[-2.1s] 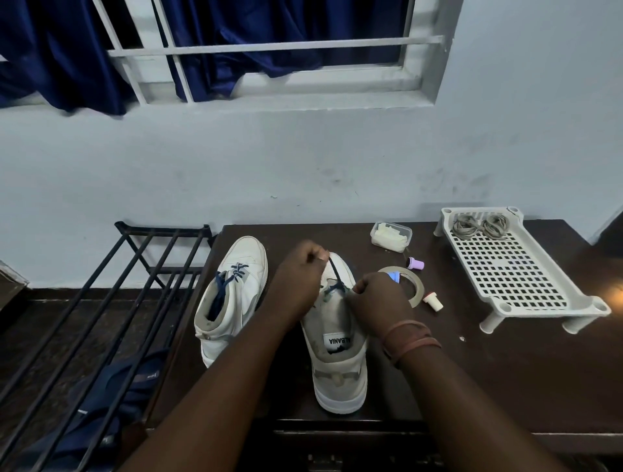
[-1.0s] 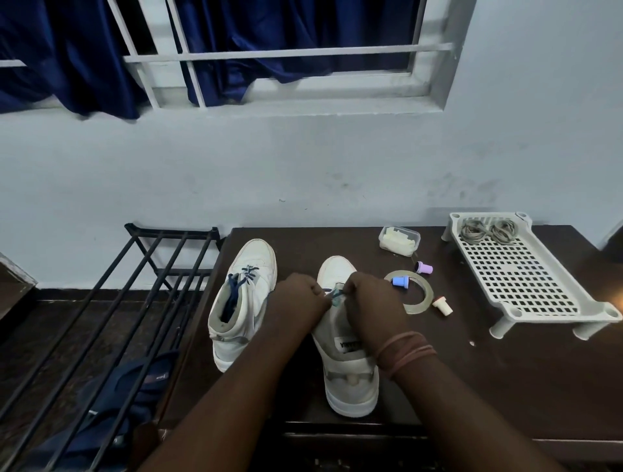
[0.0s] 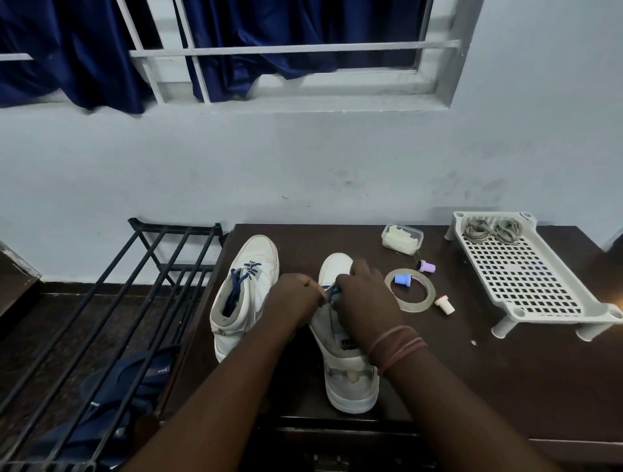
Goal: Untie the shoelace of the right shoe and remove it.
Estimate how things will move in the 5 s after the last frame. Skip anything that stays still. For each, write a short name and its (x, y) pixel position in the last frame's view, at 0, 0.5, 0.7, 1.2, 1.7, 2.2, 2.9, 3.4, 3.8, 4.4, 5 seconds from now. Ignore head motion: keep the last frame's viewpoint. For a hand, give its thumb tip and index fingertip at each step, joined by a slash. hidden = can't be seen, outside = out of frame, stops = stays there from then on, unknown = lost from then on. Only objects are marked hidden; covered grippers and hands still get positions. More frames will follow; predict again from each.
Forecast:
navy blue shoelace: (332, 290) (335, 279) (335, 284) (350, 289) (344, 278) (356, 291) (359, 286) (374, 271) (348, 281) (349, 283) (352, 287)
left hand: (322, 295)/(333, 296) (324, 297)/(333, 297) (325, 297)/(333, 297) (332, 300)/(326, 299) (332, 298)/(327, 298) (333, 290)/(321, 294) (328, 296)/(322, 299) (333, 298)/(319, 300) stops
right hand: (346, 294)/(341, 291) (350, 295)/(344, 282) (348, 294)/(345, 294) (362, 245)/(375, 255) (363, 251)/(359, 264) (361, 281)/(371, 291) (372, 246)/(387, 266) (405, 227)/(397, 238) (363, 289)/(380, 300) (363, 286)/(382, 300) (366, 270)/(383, 294)

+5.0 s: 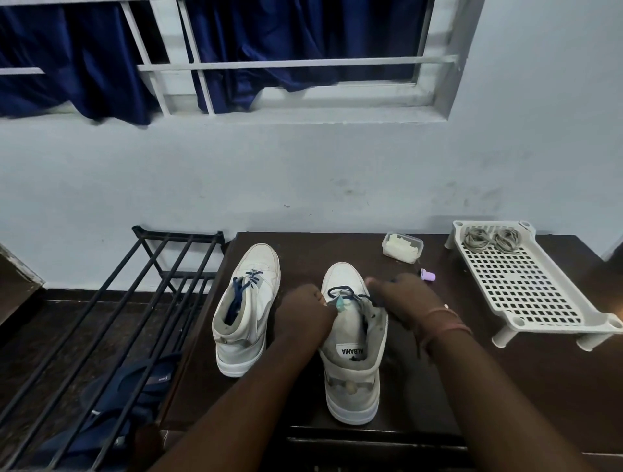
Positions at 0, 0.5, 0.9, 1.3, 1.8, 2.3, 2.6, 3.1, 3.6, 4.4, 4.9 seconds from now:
navy blue shoelace: (352, 295) (386, 274) (405, 256) (388, 252) (328, 269) (326, 271) (313, 262) (346, 275) (328, 256) (337, 264) (344, 282)
left hand: (336, 302)/(321, 308) (333, 307)/(321, 309) (336, 302)/(324, 306) (351, 263)/(360, 270) (319, 260)/(337, 269) (334, 268)/(347, 247) (319, 257)/(316, 233) (342, 276)/(362, 268) (325, 253)/(334, 235) (334, 253)/(355, 245) (340, 277)/(356, 283)
right hand: (366, 278)/(383, 303) (386, 248)/(399, 264) (396, 218)/(419, 234) (371, 223)/(397, 252) (337, 271)/(340, 243) (350, 260)/(342, 269) (330, 287)/(328, 295) (359, 251)/(357, 254) (339, 279)/(347, 291) (356, 253)/(351, 264) (353, 264)/(357, 269)

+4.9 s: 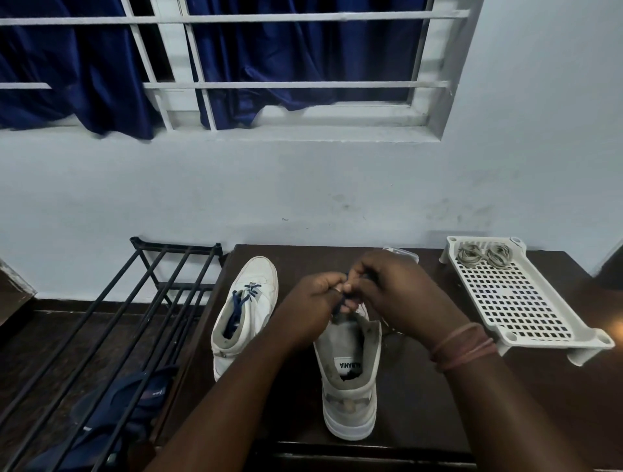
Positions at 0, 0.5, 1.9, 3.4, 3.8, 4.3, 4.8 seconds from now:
navy blue shoelace: (342, 297) (328, 270) (352, 276) (336, 277) (328, 270) (329, 262) (348, 251)
left hand: (339, 292)/(354, 298) (324, 267)/(338, 249) (349, 280)/(364, 286) (329, 267)/(349, 256) (317, 269)/(332, 252) (315, 266)/(328, 250) (347, 279)/(344, 252)
right hand: (351, 280)/(355, 285) (342, 289)/(346, 302) (362, 273)/(359, 281) (350, 277)/(334, 274) (349, 283)/(344, 269) (337, 282)/(345, 267) (363, 265)/(363, 257)

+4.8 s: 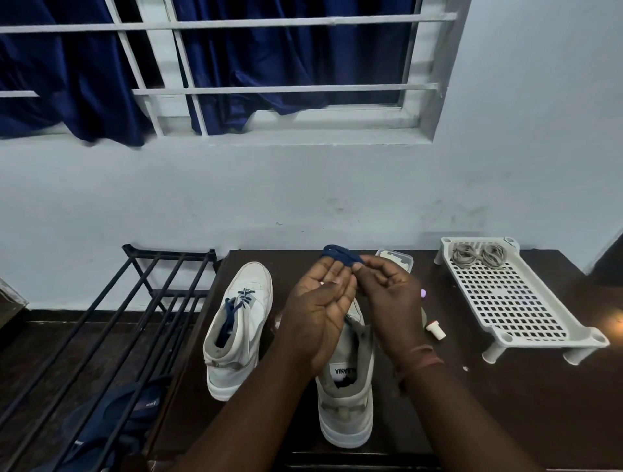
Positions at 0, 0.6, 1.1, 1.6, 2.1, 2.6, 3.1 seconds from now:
navy blue shoelace: (342, 255) (339, 265) (350, 271) (415, 268) (508, 298) (514, 324) (518, 330)
left hand: (341, 283)/(338, 257) (341, 282)/(337, 269) (359, 277)/(342, 253) (413, 250)/(412, 258) (497, 290)/(495, 300) (505, 317)/(490, 313) (499, 308)/(487, 309)
right hand: (357, 269)/(357, 261) (358, 271)/(354, 259) (363, 274)/(363, 269) (433, 268)/(436, 258) (524, 295)/(525, 295) (527, 312)/(523, 315) (527, 317)/(527, 314)

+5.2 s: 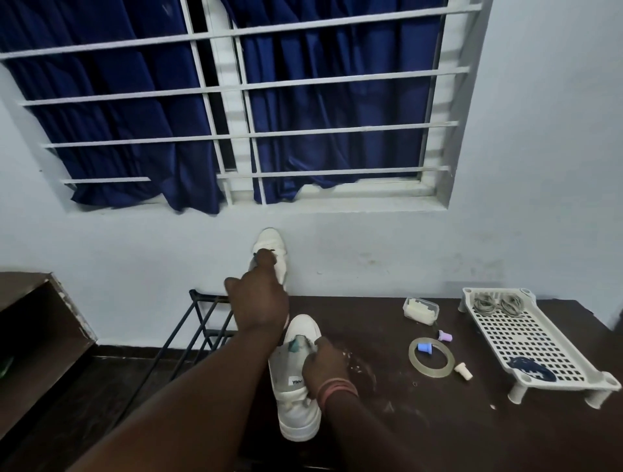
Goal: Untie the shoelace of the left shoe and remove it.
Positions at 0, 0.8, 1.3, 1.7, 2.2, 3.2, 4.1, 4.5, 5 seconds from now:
white high-top sneaker: (295, 378) (330, 358) stops
white high-top sneaker: (270, 263) (381, 350) (383, 378) (388, 388) (384, 386) (384, 386) (385, 389) (390, 393) (389, 393)
navy blue shoelace: (267, 253) (385, 345) (386, 352) (388, 363) (386, 358) (385, 354) (383, 357) (391, 363) (385, 356)
left hand: (265, 288)/(270, 262) (407, 378)/(404, 363) (388, 367)/(381, 354) (387, 367)/(395, 352) (373, 324)/(376, 340) (331, 311)/(320, 298) (389, 368)/(376, 360) (382, 369)/(391, 364) (385, 358)/(389, 347)
right hand: (313, 353)/(314, 349) (396, 351)/(396, 380) (384, 372)/(387, 363) (395, 363)/(391, 357) (397, 328)/(402, 344) (446, 298)/(443, 292) (391, 368)/(398, 370) (402, 366)/(404, 365) (401, 364)/(403, 357)

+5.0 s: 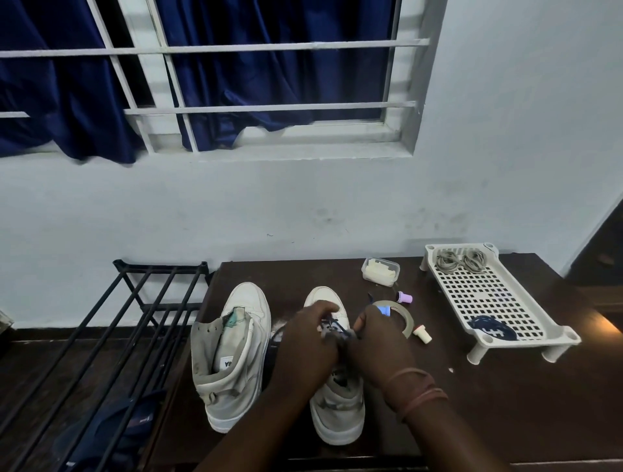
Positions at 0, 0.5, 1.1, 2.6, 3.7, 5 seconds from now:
navy blue shoelace: (334, 328) (327, 321) (340, 339) (324, 312) (323, 308) (318, 314)
left hand: (334, 330)/(340, 316) (308, 313)/(309, 293) (337, 344)/(358, 331) (313, 303)/(311, 291) (336, 348)/(331, 333) (318, 339)/(323, 336)
right hand: (354, 335)/(357, 327) (351, 330)/(355, 328) (355, 326)/(358, 325) (356, 340)/(353, 331) (335, 297)/(333, 308) (335, 333)/(342, 339)

